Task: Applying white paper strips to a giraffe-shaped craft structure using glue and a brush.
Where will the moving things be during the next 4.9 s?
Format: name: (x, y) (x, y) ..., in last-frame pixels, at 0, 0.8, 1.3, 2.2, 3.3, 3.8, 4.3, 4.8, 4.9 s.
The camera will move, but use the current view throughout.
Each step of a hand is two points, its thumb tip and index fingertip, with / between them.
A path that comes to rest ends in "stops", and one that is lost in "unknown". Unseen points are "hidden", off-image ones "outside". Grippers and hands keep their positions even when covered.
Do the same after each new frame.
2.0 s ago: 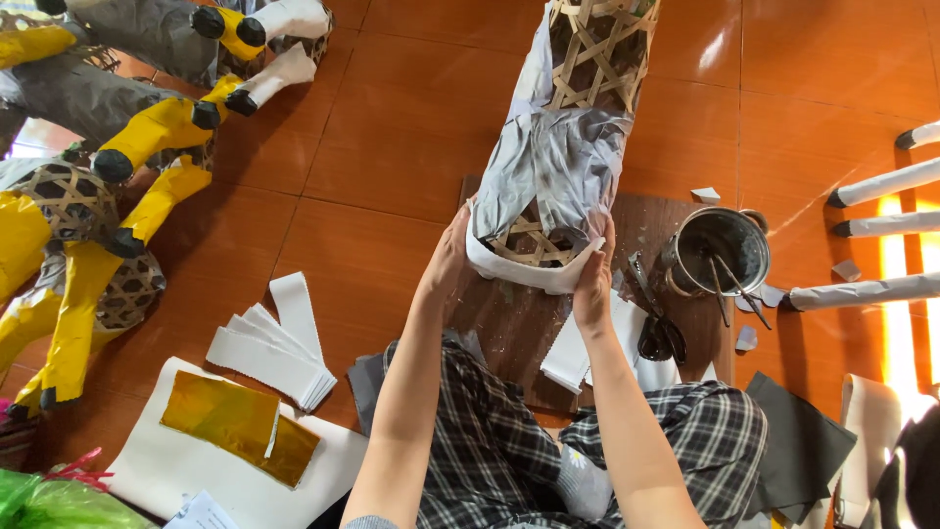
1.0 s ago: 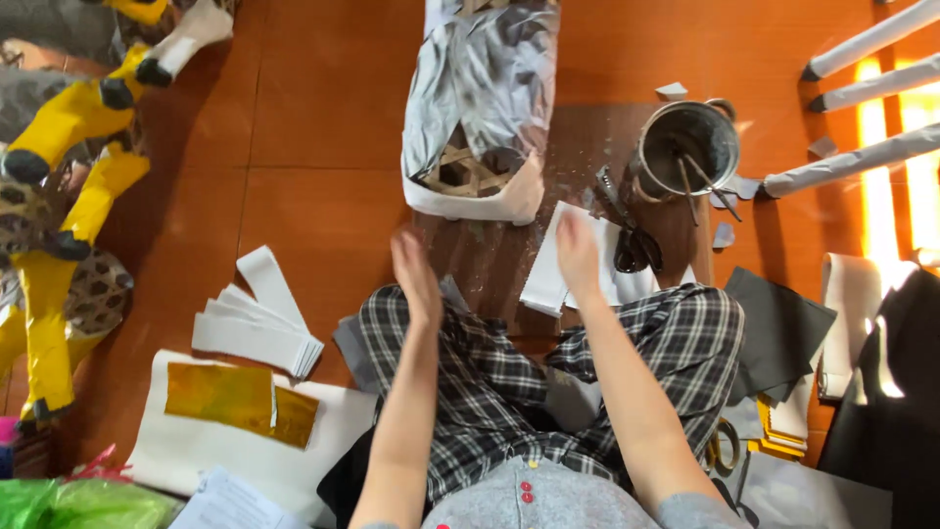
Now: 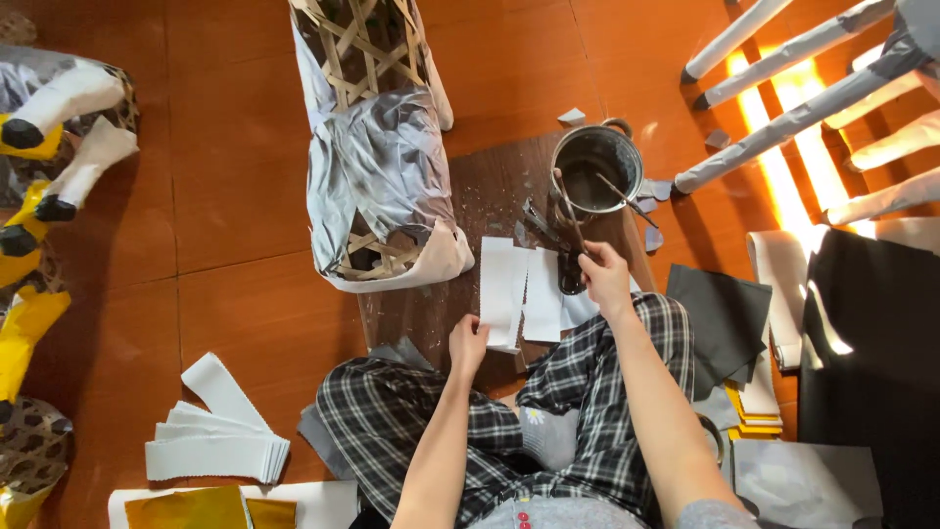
thin glue brush: (568, 210) (538, 251) (526, 311) (500, 317) (491, 267) (505, 276) (535, 228) (608, 212) (608, 212)
white paper strip: (501, 291) (504, 287) (506, 289) (502, 294) (500, 295) (502, 295) (497, 299) (504, 298) (510, 309)
right hand: (581, 256)/(581, 241) (577, 265)/(577, 264) (544, 324)/(540, 328) (535, 353)/(523, 334) (515, 304)/(505, 284) (537, 313)/(520, 295) (560, 266)/(548, 248) (508, 317)/(494, 293) (506, 317)/(493, 302)

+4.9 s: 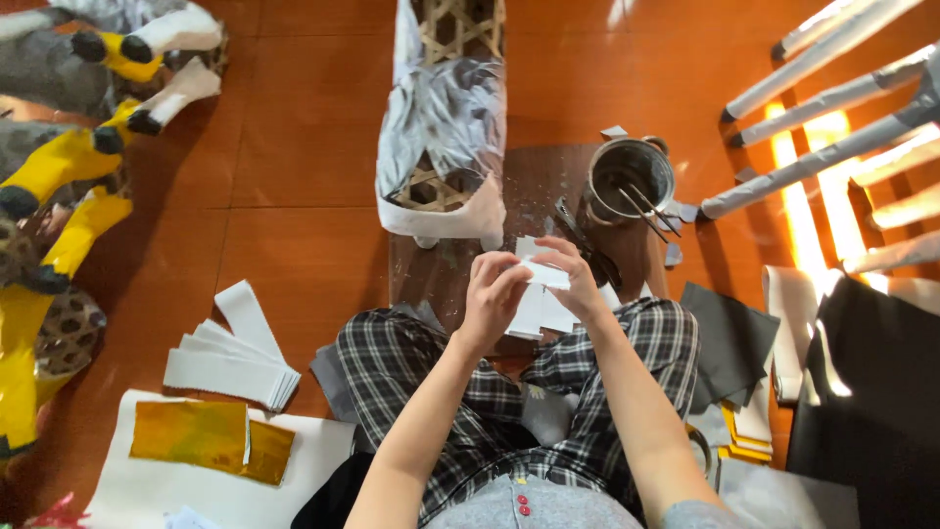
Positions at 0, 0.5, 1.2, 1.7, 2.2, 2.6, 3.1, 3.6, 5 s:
thin glue brush: (643, 215) (643, 215) (643, 215) (643, 215) (643, 215) (643, 215) (643, 215) (629, 192) (544, 265)
white paper strip: (542, 272) (429, 208) (434, 200) stops
left hand: (524, 274)/(530, 276) (336, 216)/(343, 214) (355, 172)/(371, 186) (364, 171)/(371, 178) (372, 189)/(374, 156) (358, 176)/(375, 153) (521, 308)/(502, 303) (523, 316)/(500, 301) (522, 316)/(507, 308)
right hand: (537, 279)/(529, 262) (507, 210)/(505, 217) (489, 186)/(506, 161) (495, 180)/(507, 146) (470, 209)/(490, 158) (466, 214)/(498, 149) (544, 284)/(541, 283) (637, 234)/(637, 216) (568, 306)/(559, 284)

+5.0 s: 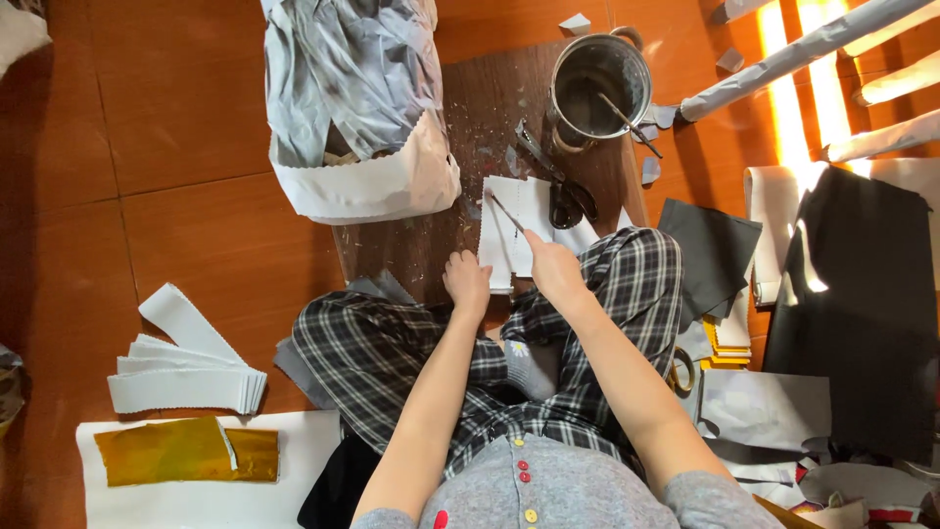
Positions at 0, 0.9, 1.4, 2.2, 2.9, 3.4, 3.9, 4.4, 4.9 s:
thin glue brush: (507, 215) (520, 244) (514, 250) (510, 237) (523, 230) (515, 246) (508, 276) (499, 309) (513, 293)
white paper strip: (502, 232) (497, 232) (492, 219) (492, 224) (491, 221) (493, 222) (491, 216) (482, 225) (481, 222)
left hand: (491, 268)/(473, 263) (466, 260)/(464, 256) (463, 259)/(458, 249) (468, 265)/(451, 254) (462, 259)/(457, 256) (470, 254)/(461, 251) (467, 254)/(468, 270) (468, 266)/(469, 276) (452, 264)/(459, 248)
right hand: (538, 258)/(526, 233) (537, 274)/(534, 252) (538, 288)/(533, 268) (539, 270)/(531, 249) (539, 264)/(542, 237) (536, 285)/(539, 256) (544, 313)/(530, 292) (536, 340)/(524, 323) (552, 324)/(543, 309)

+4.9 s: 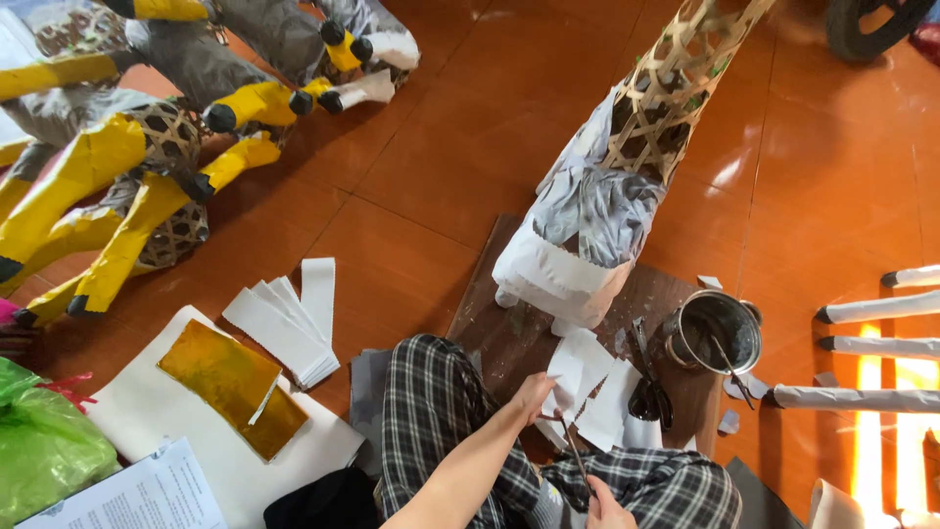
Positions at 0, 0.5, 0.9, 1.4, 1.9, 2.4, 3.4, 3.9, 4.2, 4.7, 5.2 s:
thin glue brush: (571, 445) (575, 448) (713, 397) (717, 373) stops
white paper strip: (571, 372) (574, 371) (578, 374) (573, 376) (568, 383) (570, 404) (579, 274) (575, 258) (571, 262) stops
left hand: (549, 382)/(555, 375) (556, 378)/(561, 373) (563, 377)/(557, 377) (564, 386)/(563, 393) (548, 392)/(553, 404) (560, 425)/(559, 417) (490, 235)/(493, 240) (487, 220)/(481, 195) (486, 221)/(487, 197) (509, 233)/(521, 217) (508, 236)/(519, 211)
right hand: (592, 497)/(587, 479) (597, 492)/(589, 471) (704, 424)/(714, 421) (572, 437)/(564, 415) (565, 427)/(565, 427) (565, 434)/(576, 428) (661, 297)/(654, 322) (652, 277)/(634, 292) (650, 288)/(636, 307) (639, 282)/(628, 305) (639, 278)/(632, 260)

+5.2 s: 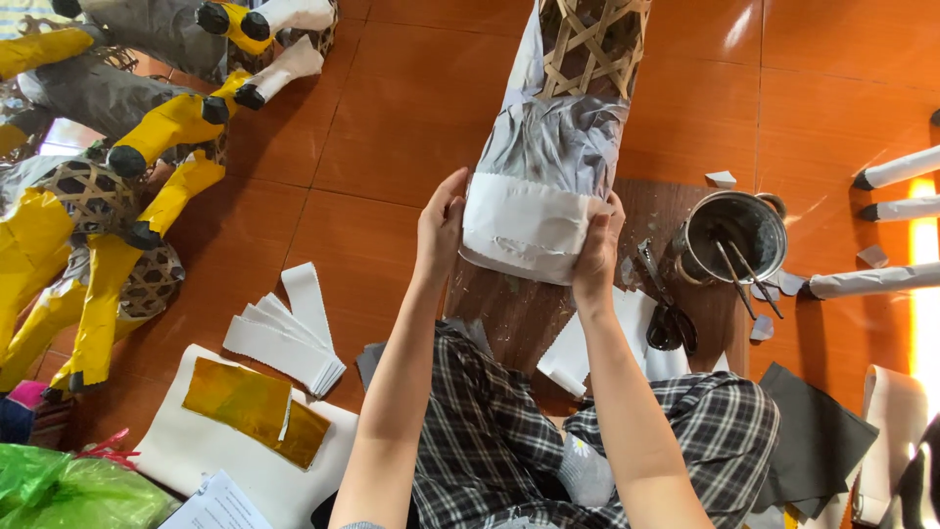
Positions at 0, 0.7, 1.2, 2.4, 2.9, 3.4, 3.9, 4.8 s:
thin glue brush: (736, 279) (736, 279) (736, 279) (693, 269) (679, 291) (599, 300) (601, 413) (589, 294)
white paper strip: (570, 350) (570, 350) (570, 350) (577, 308) (577, 320) (585, 316) (576, 320) (575, 322)
left hand: (458, 195)/(462, 163) (457, 210)/(476, 179) (507, 305)/(503, 296) (550, 334)/(549, 318) (556, 332)/(560, 329) (562, 331)/(552, 332) (552, 338)/(554, 334) (553, 341)/(548, 336)
right hand: (603, 213)/(599, 188) (582, 247)/(609, 202) (596, 321)/(596, 306) (692, 306)/(671, 303) (677, 331)/(674, 316) (615, 352)/(609, 325) (617, 467)/(609, 439) (597, 347)/(591, 321)

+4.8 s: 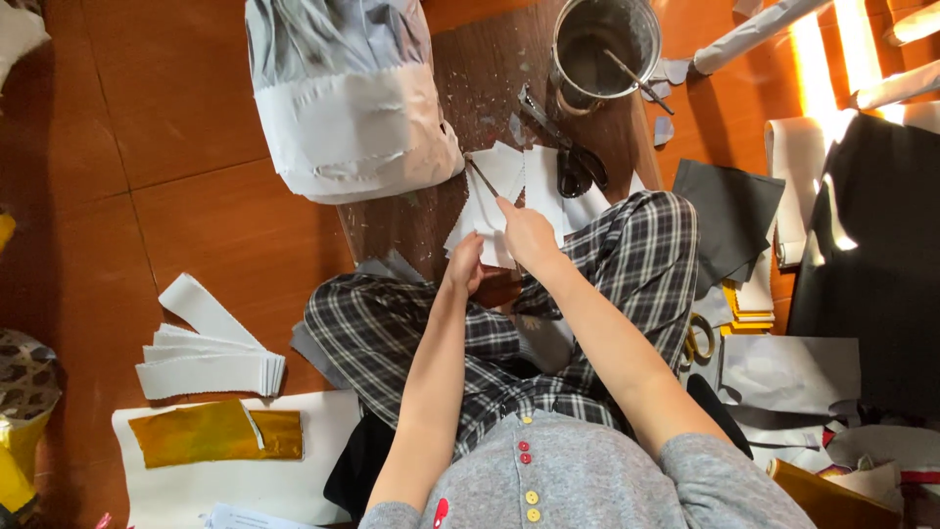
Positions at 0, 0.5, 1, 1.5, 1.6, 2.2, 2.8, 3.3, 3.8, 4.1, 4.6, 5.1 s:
thin glue brush: (483, 178) (599, 82) (618, 107) stops
white paper strip: (491, 209) (501, 207) (499, 224) (484, 296) (493, 311) (408, 245) (339, 79) (346, 80) (332, 86) (336, 81) (350, 56) (350, 56)
white paper strip: hidden (547, 102) (542, 123) (542, 123) (542, 123) (542, 123) (542, 123) (542, 123) (542, 123) (542, 123) (542, 123) (536, 115)
left hand: (479, 237)/(474, 233) (492, 233)/(498, 225) (485, 235)/(488, 215) (487, 303)/(446, 249) (493, 313)/(470, 272) (295, 314)/(315, 282) (208, 66)/(243, 116) (261, 71)/(271, 75) (243, 122)/(238, 95) (249, 141)/(252, 93) (246, 175)/(268, 151) (441, 254)/(454, 247)
right hand: (513, 228)/(499, 204) (612, 140)/(609, 122) (558, 184)/(547, 156) (520, 286)/(516, 290) (529, 303)/(523, 303) (534, 160)/(525, 158) (443, 58)/(445, 102) (430, 86)/(431, 118) (442, 86)/(461, 24) (407, 124)/(417, 49) (463, 149)/(475, 66) (526, 143)/(523, 137)

